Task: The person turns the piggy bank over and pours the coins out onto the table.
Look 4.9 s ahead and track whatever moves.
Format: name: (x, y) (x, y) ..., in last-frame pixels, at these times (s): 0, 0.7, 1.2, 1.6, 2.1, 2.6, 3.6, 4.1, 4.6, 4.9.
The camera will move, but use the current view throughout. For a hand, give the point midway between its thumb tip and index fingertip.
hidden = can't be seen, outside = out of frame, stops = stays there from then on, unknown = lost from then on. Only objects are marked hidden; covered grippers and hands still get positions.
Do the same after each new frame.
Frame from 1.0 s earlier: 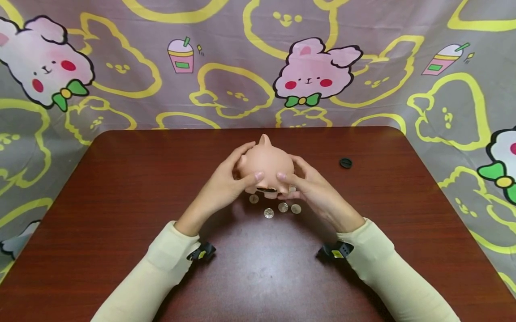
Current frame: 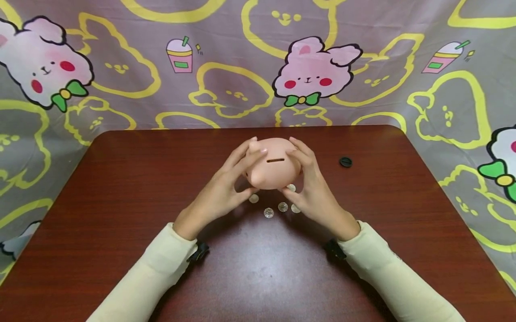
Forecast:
pink piggy bank: (272, 164) (271, 164) (267, 186) (269, 157) (269, 159) (267, 177) (270, 158) (268, 158) (266, 158) (268, 164)
left hand: (260, 173) (263, 170) (261, 172) (262, 170) (262, 171) (260, 167) (262, 166) (261, 165) (260, 164) (259, 158)
right hand: (285, 169) (280, 168) (273, 181) (280, 166) (281, 166) (275, 171) (281, 162) (279, 163) (277, 165) (280, 156)

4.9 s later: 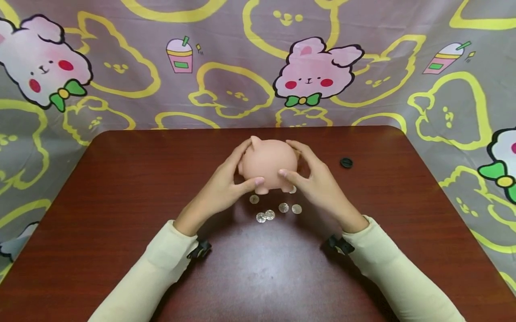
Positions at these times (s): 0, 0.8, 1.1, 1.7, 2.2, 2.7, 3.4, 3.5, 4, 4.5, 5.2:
pink piggy bank: (269, 165) (268, 161) (268, 162) (269, 164) (269, 169) (268, 190) (275, 158) (275, 159) (268, 186) (271, 175) (271, 160)
left hand: (260, 159) (260, 168) (259, 167) (263, 160) (260, 158) (261, 174) (262, 167) (263, 167) (263, 175) (265, 170) (257, 160)
right hand: (281, 157) (281, 172) (281, 174) (283, 161) (283, 162) (280, 178) (287, 162) (286, 162) (281, 174) (280, 168) (278, 165)

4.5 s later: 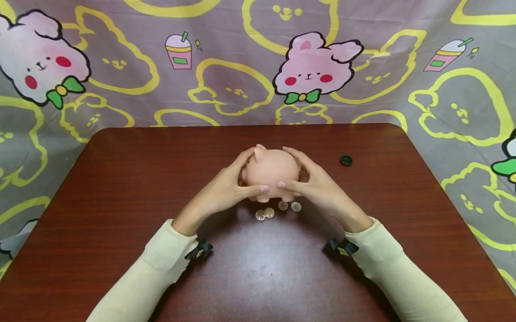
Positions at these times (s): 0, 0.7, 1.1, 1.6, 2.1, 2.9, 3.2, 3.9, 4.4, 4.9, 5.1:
pink piggy bank: (270, 173) (270, 156) (266, 161) (268, 169) (277, 161) (277, 161) (275, 167) (269, 167) (274, 163) stops
left hand: (264, 167) (255, 157) (264, 160) (276, 176) (273, 167) (273, 169) (269, 159) (269, 171) stops
right hand: (279, 165) (277, 162) (280, 161) (275, 176) (282, 162) (282, 165) (286, 160) (276, 174) (281, 169) (280, 166) (277, 165)

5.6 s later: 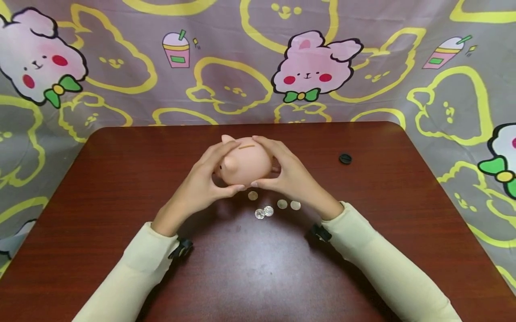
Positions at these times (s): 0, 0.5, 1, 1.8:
pink piggy bank: (245, 162) (210, 157) (198, 156) (196, 155)
left hand: (242, 165) (206, 158) (195, 155) (194, 155)
right hand: (252, 161) (216, 154) (206, 151) (203, 150)

